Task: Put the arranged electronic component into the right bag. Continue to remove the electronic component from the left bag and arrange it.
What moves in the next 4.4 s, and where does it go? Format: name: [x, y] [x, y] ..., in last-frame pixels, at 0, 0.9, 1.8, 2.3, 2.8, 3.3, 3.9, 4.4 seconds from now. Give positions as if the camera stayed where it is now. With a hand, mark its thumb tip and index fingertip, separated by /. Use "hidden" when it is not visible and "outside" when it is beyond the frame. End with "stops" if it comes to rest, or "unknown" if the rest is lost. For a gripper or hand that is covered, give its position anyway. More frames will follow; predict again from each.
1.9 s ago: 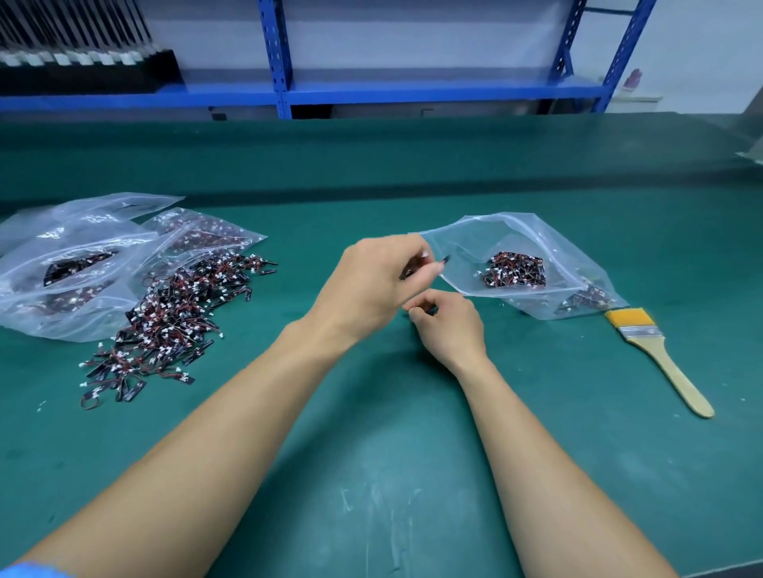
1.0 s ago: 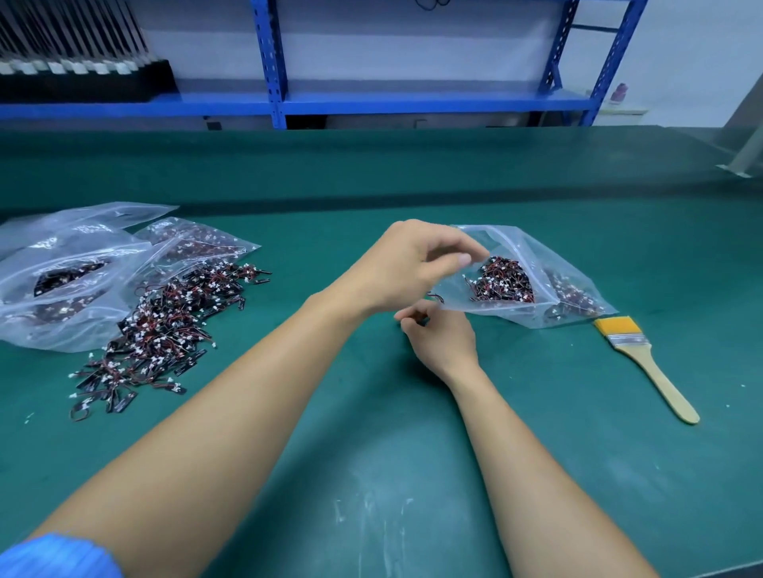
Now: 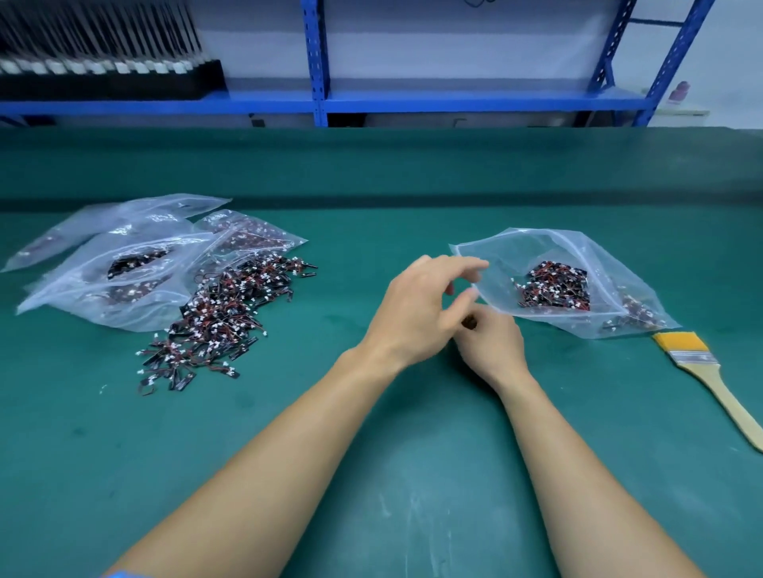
left hand: [470, 290]/[485, 265] [367, 334]/[365, 315] [361, 374]/[361, 360] [352, 365]/[368, 348] [336, 357]/[334, 355] [334, 352]/[332, 353] [330, 348]/[331, 350] [326, 343]/[326, 346]
right hand: [452, 321]/[446, 328] [451, 324]/[440, 325] [368, 365]/[352, 356] [393, 352]/[385, 349] [400, 350]/[386, 342] [366, 358]/[365, 358] [370, 345]/[369, 344] [387, 332]/[378, 325]

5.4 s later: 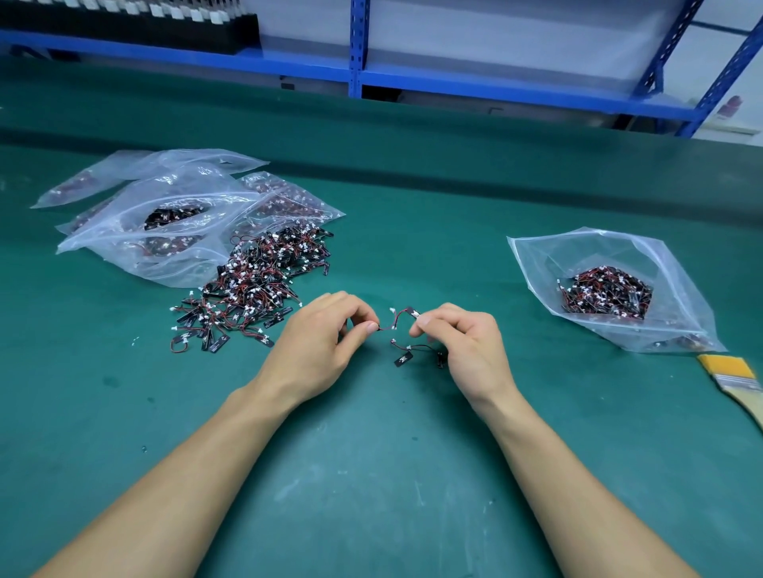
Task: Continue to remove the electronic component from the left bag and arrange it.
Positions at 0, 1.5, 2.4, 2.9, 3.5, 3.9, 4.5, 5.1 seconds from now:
small wired electronic component: hidden [403, 351] [412, 332] [414, 335] [420, 330] stops
small wired electronic component: hidden hidden hidden [440, 330] [443, 331] [444, 333] [449, 332] [454, 337]
small wired electronic component: [404, 356] [411, 377] [458, 376] stops
left hand: [371, 324]/[372, 326] [391, 341]/[381, 345] [407, 327]/[385, 339] [400, 339]/[391, 355] [415, 336]/[393, 348] [361, 328]/[363, 325] [425, 362]/[427, 341] [385, 331]/[393, 320]
right hand: [417, 317]/[413, 338] [415, 371]/[419, 373] [429, 352]/[430, 356] [444, 340]/[449, 348] [469, 323]/[460, 325] [448, 336]/[445, 332] [470, 341]/[451, 324] [462, 341]/[458, 343]

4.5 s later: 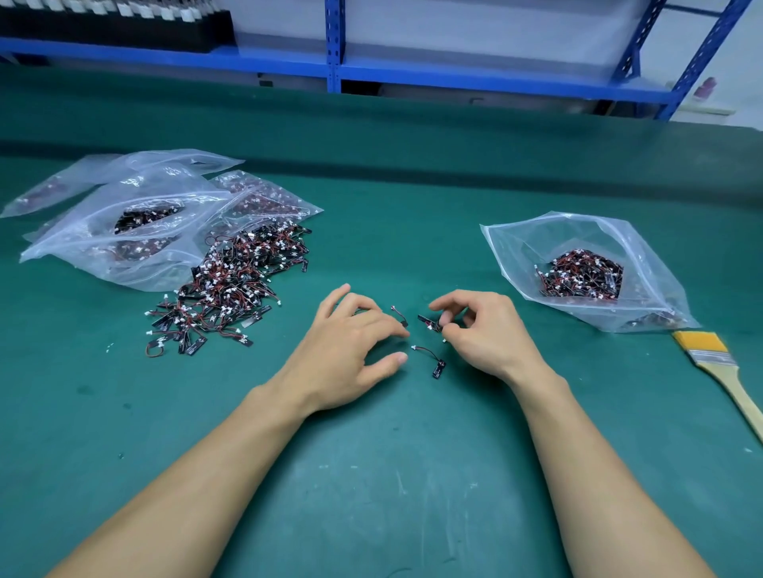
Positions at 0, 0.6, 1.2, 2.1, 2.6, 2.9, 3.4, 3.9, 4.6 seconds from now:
small wired electronic component: [375, 320] [375, 320] [375, 320] [391, 324] [400, 326] [374, 319] stops
small wired electronic component: [401, 319] [401, 319] [401, 319] [401, 319] [401, 319] [437, 319] [440, 313] [434, 323] [393, 315]
small wired electronic component: [428, 322] [434, 327] [435, 325] [432, 328] [451, 307] [455, 317] [455, 328] [456, 327] [413, 319]
small wired electronic component: hidden hidden hidden hidden hidden hidden [473, 339] [466, 313] [455, 312]
left hand: [403, 353]/[406, 333] [362, 325]/[371, 313] [362, 325]/[371, 315] [392, 324]/[391, 331] [406, 313]/[406, 315] [419, 306]/[423, 308] [413, 294]/[431, 291] [424, 307]/[437, 318] [310, 299]/[323, 290]
right hand: [449, 330]/[430, 314] [442, 331]/[438, 333] [465, 320]/[444, 330] [438, 320]/[439, 307] [452, 303]/[458, 302] [453, 309]/[460, 313] [458, 317]/[465, 333] [453, 321]/[466, 334] [424, 357]/[437, 358]

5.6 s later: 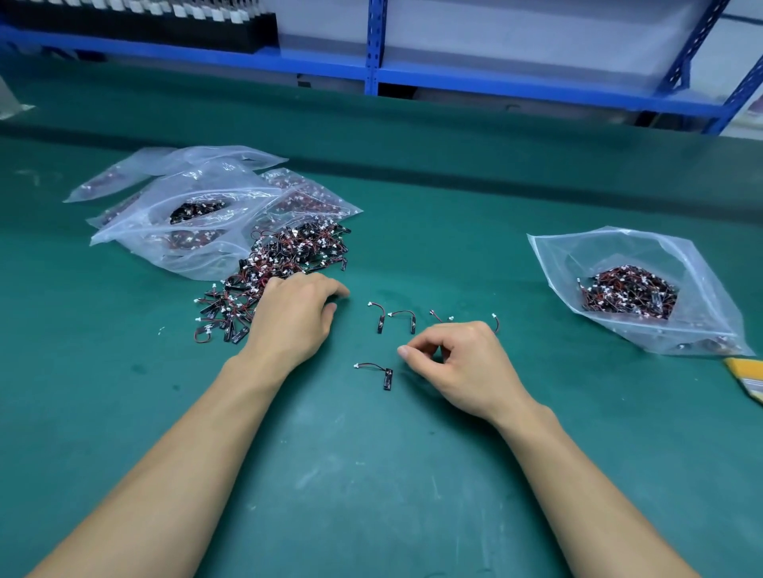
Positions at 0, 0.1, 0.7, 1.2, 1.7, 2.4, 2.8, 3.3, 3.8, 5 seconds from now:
small wired electronic component: hidden hidden hidden hidden [434, 322] [430, 334] [442, 380] [448, 386] [441, 380] [425, 379]
small wired electronic component: hidden hidden hidden [342, 236] [361, 253] [380, 287] [381, 289] [389, 295] [388, 295] [402, 310]
left hand: [330, 299]/[344, 286] [331, 305]/[348, 291] [334, 264]/[362, 249] [334, 233]/[345, 228] [358, 254]/[363, 238] [387, 296]/[388, 281] [388, 299]/[388, 284] [395, 306]/[399, 288] [395, 306]/[399, 287] [413, 319]/[413, 302]
right hand: [404, 348]/[409, 361] [403, 349]/[410, 362] [404, 346]/[411, 362] [408, 341]/[415, 357] [429, 316]/[435, 335] [440, 341]/[442, 349] [446, 388]/[459, 394] [454, 365]/[441, 366] [448, 377]/[448, 376] [435, 333]/[448, 339]

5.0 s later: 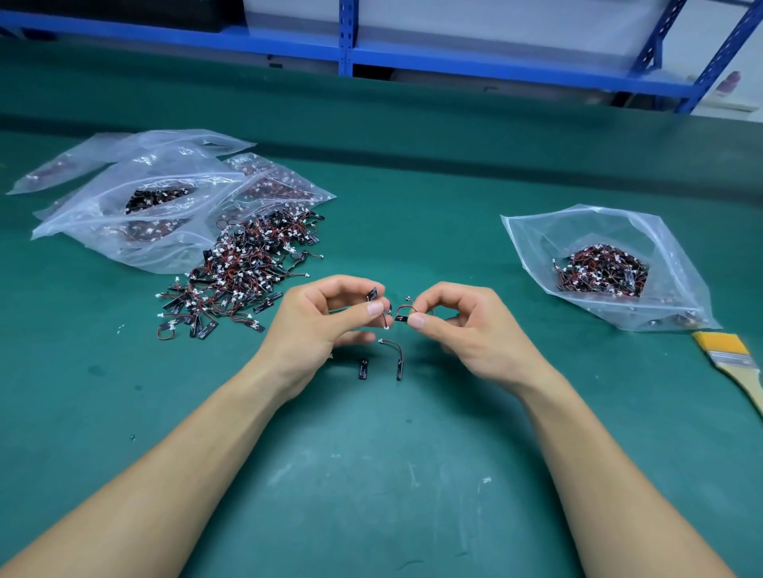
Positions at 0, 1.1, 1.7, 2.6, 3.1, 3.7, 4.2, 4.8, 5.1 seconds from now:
small wired electronic component: [373, 297] [427, 376] stops
small wired electronic component: [404, 316] [469, 384] stops
small wired electronic component: hidden hidden hidden [454, 335] [500, 379] stops
left hand: [384, 306]/[384, 289] [426, 352]/[408, 334] [308, 271]/[313, 266] [445, 329]/[452, 321] [401, 306]/[417, 298] [328, 299]/[341, 285] [335, 304]/[347, 292] stops
right hand: [409, 320]/[422, 325] [456, 337]/[470, 362] [451, 307]/[471, 337] [469, 282]/[469, 309] [480, 284]/[476, 306] [475, 287]/[473, 301] [474, 287]/[473, 303] [475, 292]/[471, 301] [479, 302]/[470, 301]

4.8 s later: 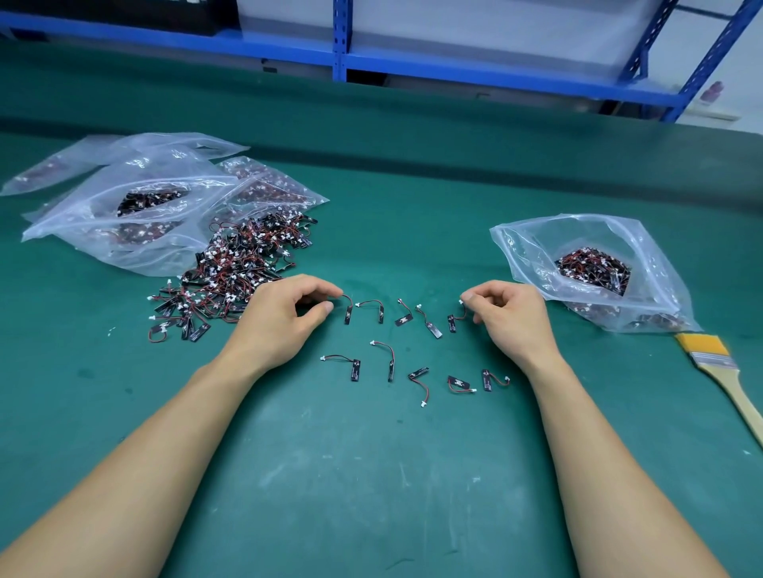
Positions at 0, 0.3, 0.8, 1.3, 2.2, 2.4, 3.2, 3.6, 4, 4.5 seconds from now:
left hand: [327, 307]/[339, 295] [326, 306]/[340, 295] [328, 306]/[340, 297] [328, 308]/[341, 297] [327, 308]/[341, 296] [327, 308]/[341, 296] [327, 308]/[339, 297] [328, 308]/[340, 298] [329, 309]/[341, 298] [443, 408]/[428, 304]
right hand: [466, 295]/[462, 304] [470, 304]/[461, 304] [458, 302]/[463, 311] [461, 297]/[461, 306] [463, 295]/[462, 306] [463, 296]/[462, 305] [463, 295]/[461, 307] [462, 294]/[460, 307] [464, 295]/[462, 304] [474, 281]/[471, 302]

